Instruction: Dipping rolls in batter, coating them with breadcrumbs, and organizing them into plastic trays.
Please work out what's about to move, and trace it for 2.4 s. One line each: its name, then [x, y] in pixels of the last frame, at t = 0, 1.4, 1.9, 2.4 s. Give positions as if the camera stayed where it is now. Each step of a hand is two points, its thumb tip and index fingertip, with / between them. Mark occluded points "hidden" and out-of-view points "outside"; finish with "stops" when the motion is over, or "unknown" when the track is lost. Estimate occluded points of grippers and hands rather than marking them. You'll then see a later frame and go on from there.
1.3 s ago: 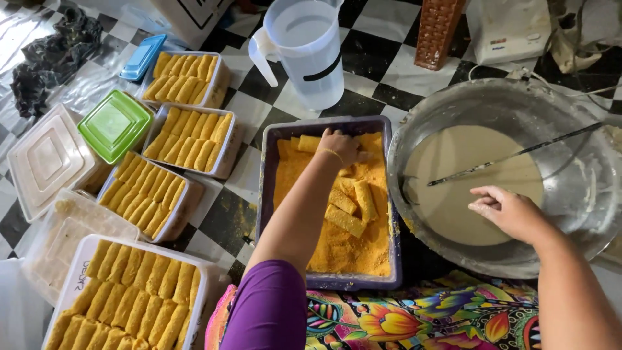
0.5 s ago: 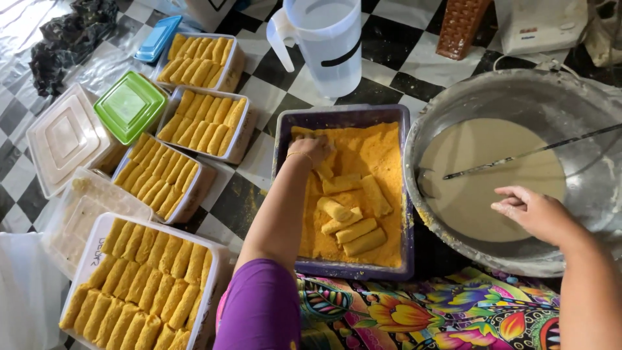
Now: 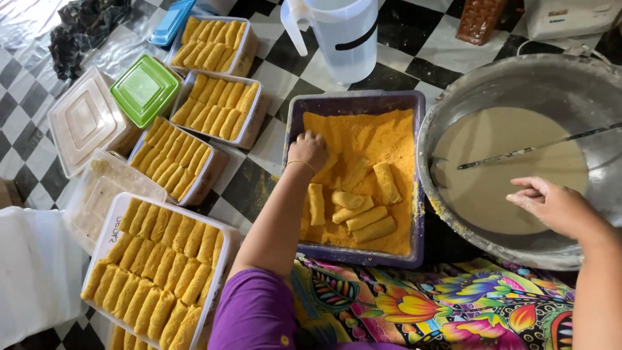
breadcrumb-coated roll: [324, 160] [305, 175] [182, 275] hidden
left hand: [328, 153]/[320, 146] [317, 162]/[313, 147] [222, 267]/[207, 250] [277, 201]/[279, 203]

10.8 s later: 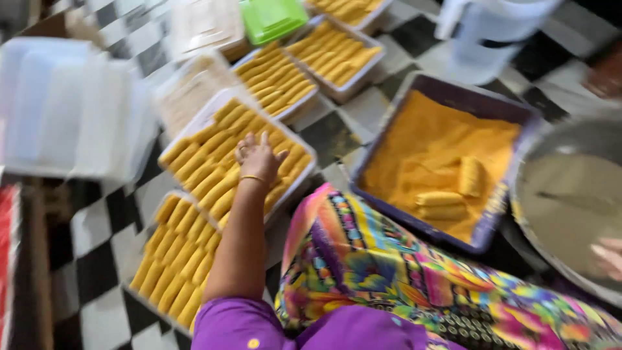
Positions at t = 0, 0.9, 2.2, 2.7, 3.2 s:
breadcrumb-coated roll: hidden [438, 182] [439, 169] [248, 143] hidden
left hand: [286, 153]/[263, 134] [441, 160]/[428, 162] [433, 173]/[436, 160] [255, 154]/[250, 137] [331, 133]/[323, 127]
right hand: [595, 245]/[597, 235] [595, 274]/[598, 266] unknown

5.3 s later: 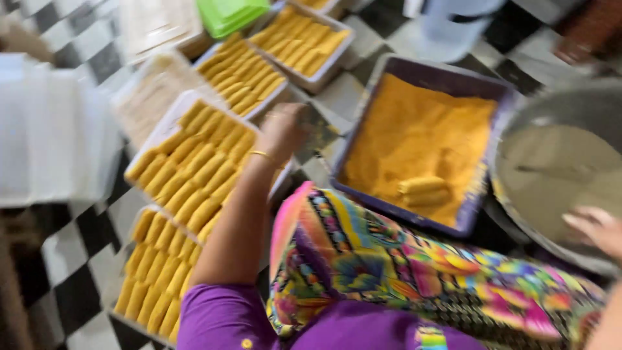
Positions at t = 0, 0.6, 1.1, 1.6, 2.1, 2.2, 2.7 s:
breadcrumb-coated roll: [422, 185] [453, 186] [415, 154] [214, 142] hidden hidden hidden
breadcrumb-coated roll: [425, 197] [425, 197] [425, 197] [425, 197] [425, 197] [425, 197] [444, 199]
left hand: [307, 133]/[303, 119] [439, 191]/[442, 183] [413, 163]/[409, 141] [227, 147]/[220, 132] [313, 129]/[306, 121] [382, 153]/[380, 153] [437, 206]/[448, 193]
right hand: [572, 219]/[576, 212] [595, 243]/[598, 236] unknown

